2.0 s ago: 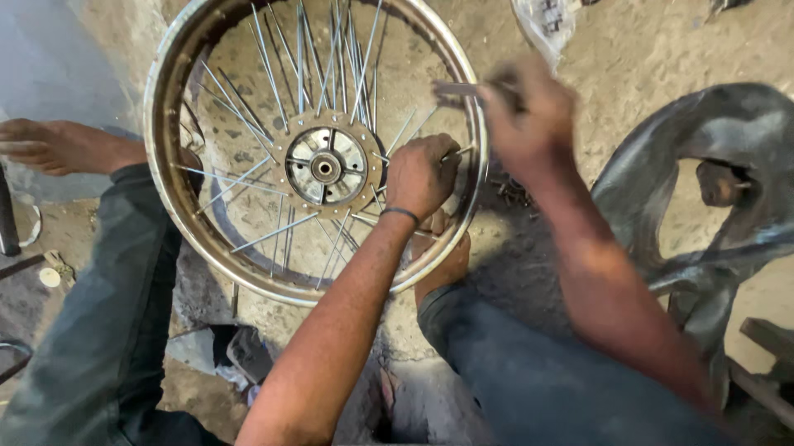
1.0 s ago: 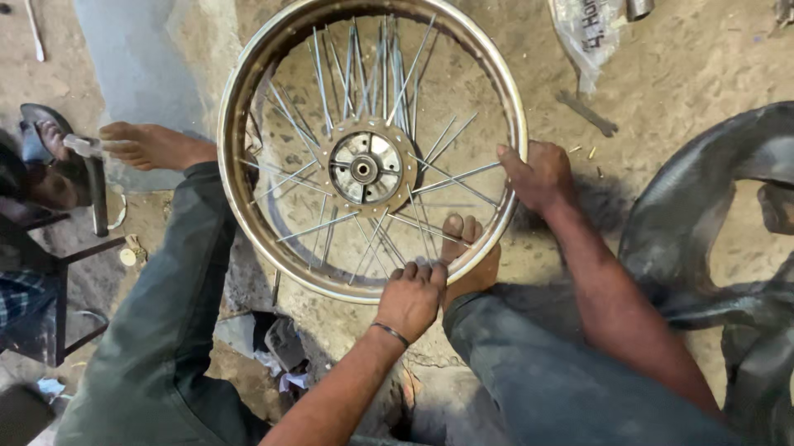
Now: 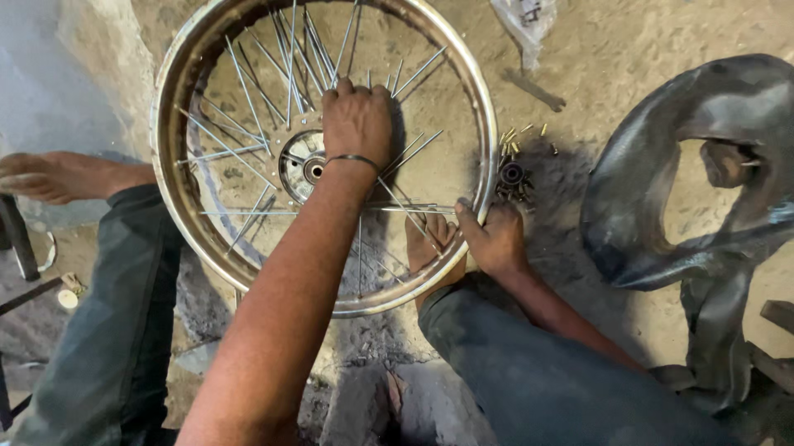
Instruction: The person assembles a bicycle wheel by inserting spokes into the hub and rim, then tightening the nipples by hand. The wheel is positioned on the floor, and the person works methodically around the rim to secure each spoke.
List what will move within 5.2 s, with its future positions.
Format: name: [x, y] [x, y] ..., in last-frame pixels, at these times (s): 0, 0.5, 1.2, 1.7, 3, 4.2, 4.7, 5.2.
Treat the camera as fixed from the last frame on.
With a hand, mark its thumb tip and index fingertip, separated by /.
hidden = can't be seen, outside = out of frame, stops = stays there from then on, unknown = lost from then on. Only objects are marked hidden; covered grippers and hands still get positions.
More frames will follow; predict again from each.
spoked metal wheel: [320, 164] [319, 167] [333, 153] [342, 159] [337, 170] [311, 172] stops
left hand: [377, 105]/[376, 102] [437, 172]/[429, 169] [456, 141]/[456, 142] [473, 159]/[477, 153] [471, 157]/[474, 150] [461, 161]/[462, 160] stops
right hand: [459, 209]/[472, 228] [456, 208]/[467, 221] [524, 140]/[526, 146] [522, 163]/[524, 140] [500, 152]/[489, 145] [498, 138]/[497, 163] [523, 137]/[525, 126] [507, 125]/[509, 118]

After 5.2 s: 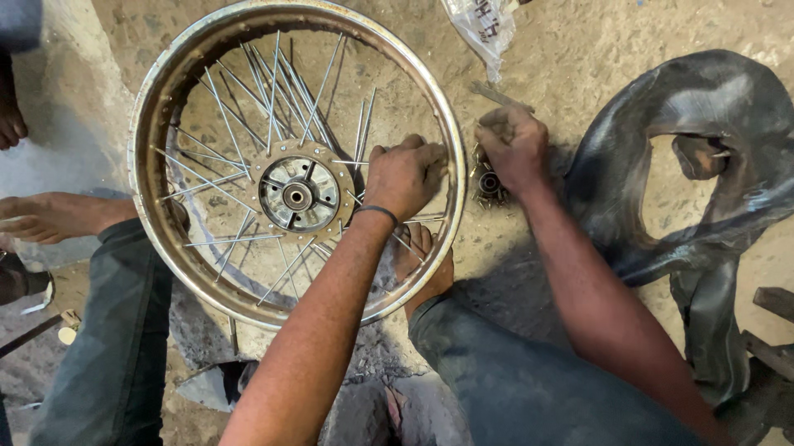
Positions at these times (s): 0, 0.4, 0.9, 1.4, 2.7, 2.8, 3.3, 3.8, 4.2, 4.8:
spoked metal wheel: [296, 187] [297, 189] [301, 186] [297, 192] [300, 196] [298, 196] [293, 198] [288, 191] [292, 175] [292, 170]
left hand: [440, 171]/[442, 160] [415, 137]/[423, 124] [426, 159]/[436, 133] [425, 155]/[431, 138] [431, 143]/[432, 145] [418, 134]/[417, 135] [331, 119]/[327, 115] [316, 78]/[322, 80] [371, 107]/[357, 80] [431, 146]/[430, 135]
right hand: [480, 129]/[483, 122] [439, 103]/[441, 105] [447, 130]/[457, 138] [456, 133]/[448, 131] [434, 136]/[452, 134] [436, 137]/[451, 136] [434, 139]/[448, 135] [439, 139]/[455, 137] [449, 136]/[455, 144] [459, 129]/[458, 142]

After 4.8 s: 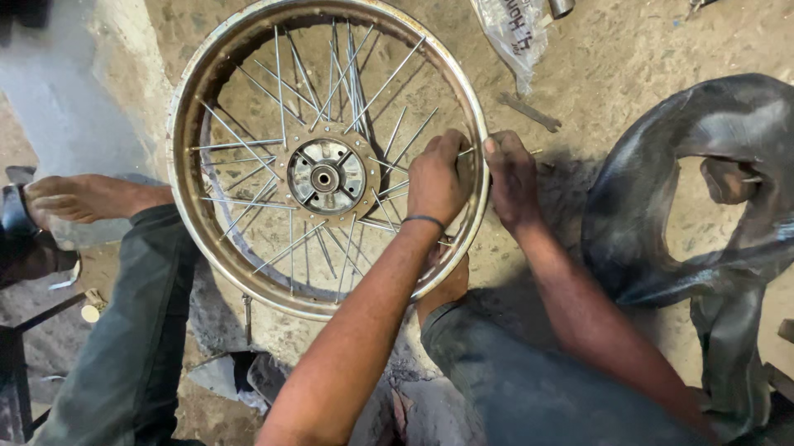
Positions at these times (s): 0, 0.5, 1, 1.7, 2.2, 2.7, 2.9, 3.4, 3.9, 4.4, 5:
right hand: [492, 146]/[489, 158] [493, 150]/[490, 162] [541, 147]/[543, 149] [510, 171]/[508, 160] [505, 168]/[505, 156] [501, 159]/[507, 154] [490, 149]/[493, 146] [494, 152]/[486, 154] [487, 148]/[485, 155] [473, 154]/[493, 156] [477, 149]/[496, 154]

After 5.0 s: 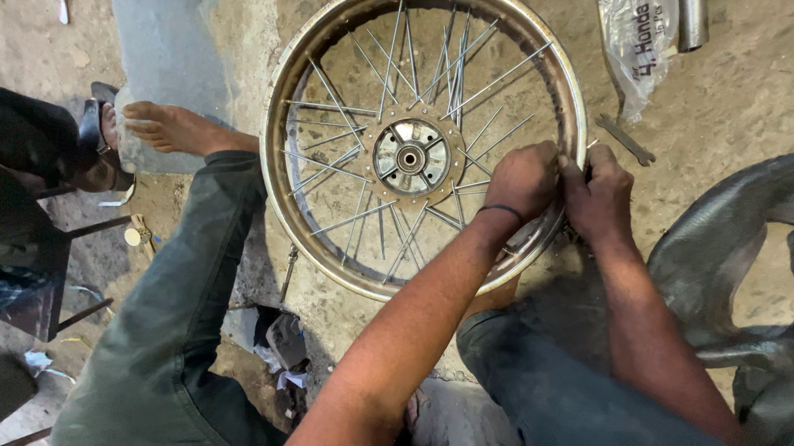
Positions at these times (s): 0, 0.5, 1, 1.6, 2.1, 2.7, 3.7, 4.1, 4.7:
flat open-ended wrench: [625, 140] [625, 140] [625, 140] [620, 138] [639, 169] [567, 151] [576, 192] [565, 119] [619, 164]
left hand: [558, 163]/[552, 162] [566, 164]/[554, 163] [548, 160]/[543, 167] [540, 176]/[542, 173] [538, 180]/[544, 173] [543, 176]/[542, 174] [548, 170]/[543, 168] [545, 175]/[544, 163] [558, 166]/[554, 168]
right hand: [565, 157]/[581, 166] [571, 156]/[583, 167] [587, 157]/[579, 169] [619, 152]/[629, 148] [632, 160]/[627, 158] [556, 140]/[567, 138] [565, 178]/[576, 180] [553, 122]/[566, 112] [680, 157]/[672, 164]

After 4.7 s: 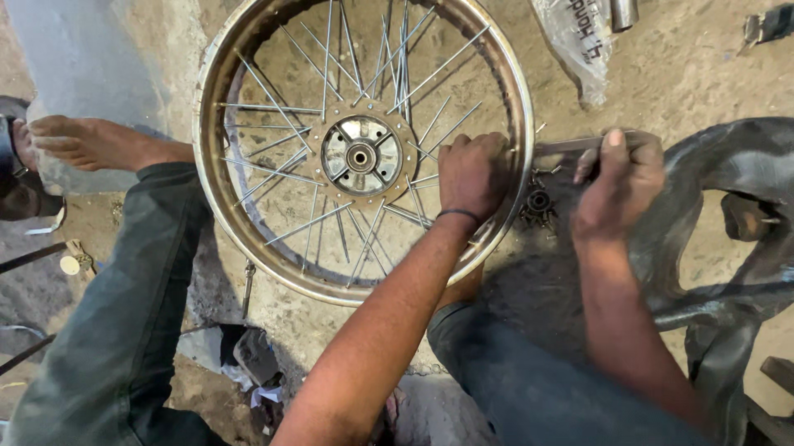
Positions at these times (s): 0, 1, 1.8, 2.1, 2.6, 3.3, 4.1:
spoked metal wheel: [361, 154] [345, 139] [343, 135] [343, 139] [343, 135] [342, 134] [334, 136]
flat open-ended wrench: [566, 146] [607, 129] stops
left hand: [509, 153]/[504, 154] [310, 143]/[297, 134] [427, 117]/[421, 101] [429, 117]/[418, 98] [471, 157]/[477, 147] [483, 155]/[488, 161] [485, 153]/[483, 155]
right hand: [621, 135]/[614, 143] [481, 191]/[497, 212] [556, 143]/[564, 138] [548, 134]/[551, 132] [511, 173]/[506, 168] [506, 170]/[502, 162] [522, 163]/[525, 167]

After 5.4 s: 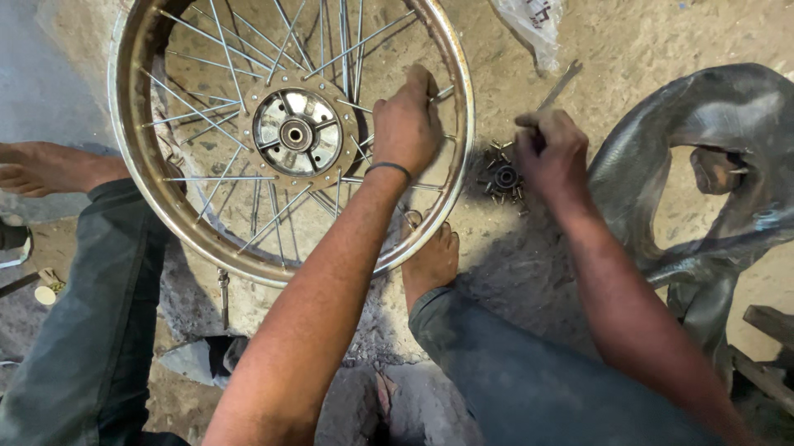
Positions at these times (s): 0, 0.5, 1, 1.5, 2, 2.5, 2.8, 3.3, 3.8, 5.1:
left hand: [430, 100]/[432, 92] [426, 103]/[443, 79] [434, 96]/[439, 76] [441, 83]/[441, 84] [441, 89]/[440, 84] [440, 89]/[438, 81] [440, 91]/[438, 78] [440, 91]/[437, 82] [442, 87]/[441, 87] [260, 142]/[235, 133]
right hand: [524, 124]/[522, 120] [461, 72]/[461, 67] [468, 92]/[458, 81] [457, 214]/[433, 222] [459, 213]/[431, 219] [455, 213]/[430, 221] [455, 213]/[432, 222] [454, 213]/[430, 222] [454, 214]/[432, 220] [455, 151]/[469, 167]

